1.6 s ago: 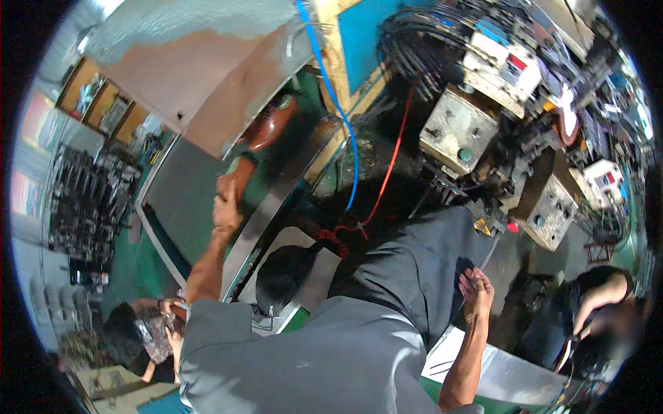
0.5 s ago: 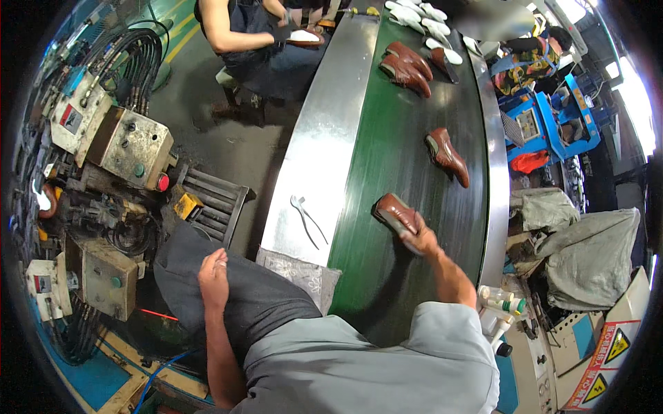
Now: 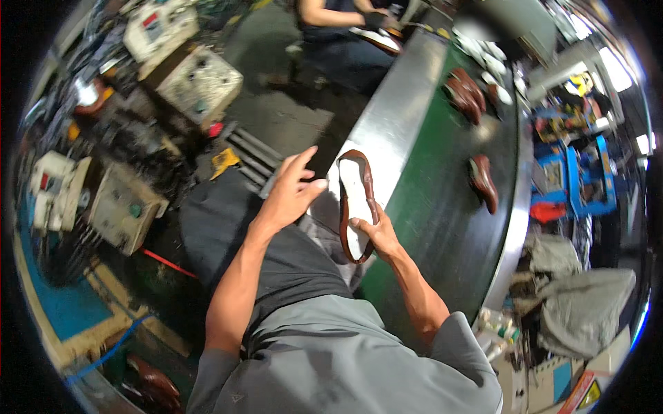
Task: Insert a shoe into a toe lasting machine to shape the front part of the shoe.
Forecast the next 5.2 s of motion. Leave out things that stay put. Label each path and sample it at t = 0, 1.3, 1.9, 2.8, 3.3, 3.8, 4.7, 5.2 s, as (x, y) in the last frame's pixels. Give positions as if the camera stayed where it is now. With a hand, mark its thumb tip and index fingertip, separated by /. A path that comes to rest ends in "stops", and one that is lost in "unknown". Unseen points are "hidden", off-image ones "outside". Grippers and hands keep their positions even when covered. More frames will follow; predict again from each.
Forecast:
brown leather shoe: (89, 95) (89, 95) (89, 95) (112, 121) (74, 209) (135, 285) (114, 207) (99, 206)
brown leather shoe: (356, 205) (225, 237) (228, 213) (192, 122) (107, 103) (108, 114) (94, 103) (87, 97)
left hand: (320, 183)/(314, 150) (245, 253)/(218, 215) (215, 190)/(209, 186) (111, 117)/(120, 116) (91, 251)/(118, 207) (154, 294)/(176, 265) (145, 234)/(164, 219) (136, 227)/(147, 213)
right hand: (352, 222)/(360, 203) (243, 244)/(240, 195) (264, 251)/(233, 225) (234, 167)/(213, 142) (134, 134)/(117, 114) (136, 147)/(120, 122) (101, 136)/(89, 107) (100, 151)/(91, 120)

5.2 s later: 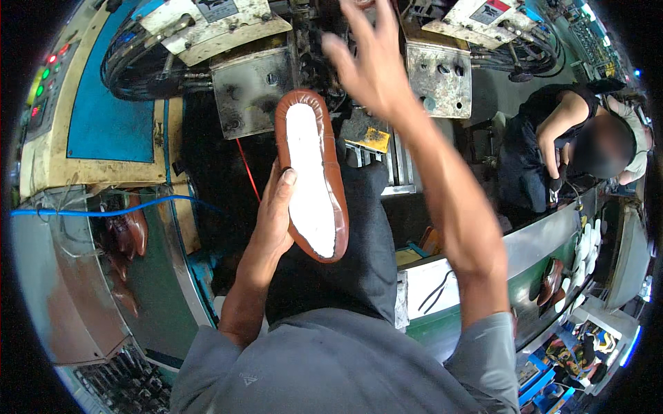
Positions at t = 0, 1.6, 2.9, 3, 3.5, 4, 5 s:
brown leather shoe: (311, 176) hidden hidden hidden (151, 297) stops
brown leather shoe: (489, 358) (489, 358) (451, 342) (453, 337) (390, 315) (382, 312) (393, 287)
left hand: (287, 170)/(302, 153) (208, 209)/(206, 199) (411, 255)/(420, 243) (436, 262)/(436, 253) (381, 209)/(386, 189) (375, 311)/(390, 248) (383, 288)/(405, 221)
right hand: (325, 47)/(348, 0) (413, 260)/(414, 250) (426, 343)/(429, 338) (421, 340)/(429, 332) (374, 287)/(390, 252) (355, 259)/(397, 223) (365, 258)/(403, 211)

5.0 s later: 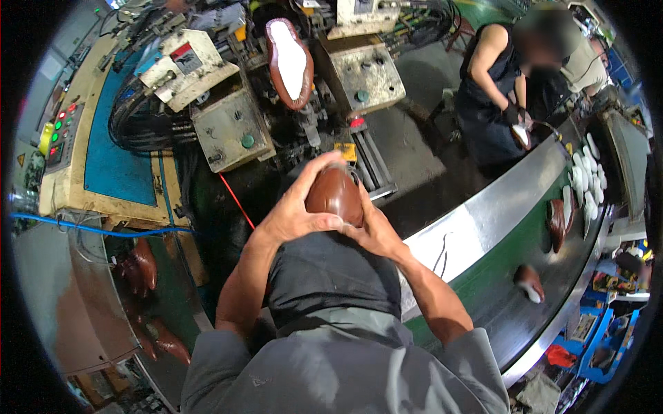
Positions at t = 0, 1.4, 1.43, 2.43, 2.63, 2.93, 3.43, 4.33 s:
brown leather shoe: (289, 64) (240, 78) (234, 90) (265, 185) (267, 159) (269, 141) (259, 156) (177, 312)
brown leather shoe: (335, 197) (291, 26) (285, 27) (271, 35) (271, 20) stops
left hand: (341, 219)/(338, 158) (224, 108)/(234, 85) (220, 121)/(230, 97) (257, 212)/(257, 185) (258, 190)/(256, 166) (270, 175)/(250, 151) (279, 192)/(247, 163) (203, 312)/(177, 304)
right hand: (341, 229)/(358, 177) (297, 90)/(290, 54) (293, 88)/(287, 54) (271, 84)/(271, 49) (262, 57)/(264, 26) (255, 42)/(258, 12) (249, 150)/(277, 104) (342, 185)/(344, 182)

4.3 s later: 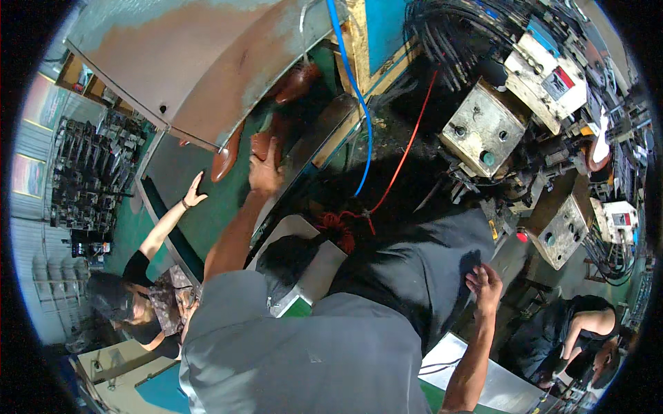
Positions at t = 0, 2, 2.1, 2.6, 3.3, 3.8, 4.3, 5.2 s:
brown leather shoe: (266, 145) hidden hidden hidden (238, 152) stops
brown leather shoe: hidden outside outside (469, 352) (484, 305) (475, 308) (511, 295) (498, 288)
left hand: (283, 173)/(275, 141) (473, 305)/(478, 303) (472, 317)/(478, 316) (495, 329)/(503, 327) (448, 333)/(507, 295) (459, 326)/(498, 313) (502, 305)/(538, 276) (498, 211)/(499, 210)
right hand: (482, 269)/(481, 264) (392, 410)/outside (391, 410)/outside (443, 348)/(472, 335) (451, 288)/(493, 291) (446, 288)/(473, 282) (467, 297)/(509, 281) (454, 306)/(476, 289)

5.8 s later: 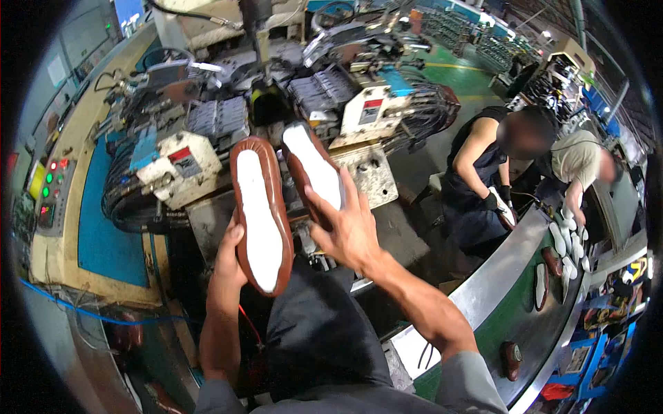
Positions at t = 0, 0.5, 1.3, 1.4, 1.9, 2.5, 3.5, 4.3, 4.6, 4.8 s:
brown leather shoe: (261, 215) (237, 322) (270, 285) (270, 282) (271, 282) (195, 367) hidden hidden hidden hidden
brown leather shoe: (314, 174) (289, 170) (271, 134) (272, 135) (258, 126) stops
left hand: (238, 224)/(252, 201) (228, 338)/(228, 308) (266, 315)/(257, 281) (266, 310)/(261, 279) (273, 309)/(253, 272) (215, 359)/(186, 350) (185, 355)/(183, 348) (356, 326)/(362, 318) (340, 323)/(343, 316) (352, 323)/(356, 316)
right hand: (317, 228)/(310, 191) (284, 215)/(282, 182) (259, 156)/(263, 122) (259, 158)/(263, 124) (250, 207)/(272, 152) (335, 303)/(334, 296) (411, 311)/(410, 304) (480, 379)/(496, 379) (493, 367)/(512, 356) (480, 369)/(495, 367)

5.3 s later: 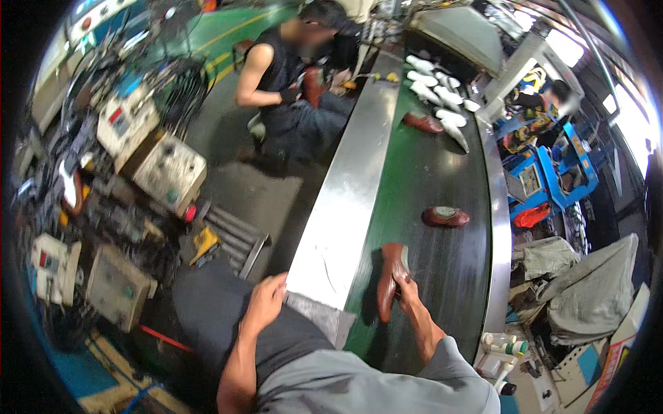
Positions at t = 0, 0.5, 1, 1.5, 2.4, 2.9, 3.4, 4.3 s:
brown leather shoe: (70, 186) (70, 186) (70, 186) (70, 186) (87, 270) (129, 335) (126, 315) (143, 301)
brown leather shoe: (392, 279) (252, 295) (239, 315) (231, 305) (91, 207) (92, 211) (78, 194) (76, 199)
left hand: (284, 288)/(286, 275) (202, 266)/(200, 253) (192, 292)/(188, 281) (191, 287)/(194, 291) (85, 290)/(87, 268) (134, 349)/(133, 332) (151, 338)/(148, 319) (192, 322)/(158, 307)
right hand: (395, 273)/(395, 270) (261, 280)/(248, 289) (234, 327)/(236, 303) (266, 336)/(236, 330) (116, 243)/(88, 224) (110, 243)/(92, 228) (90, 220)/(77, 207) (115, 226)/(95, 211)

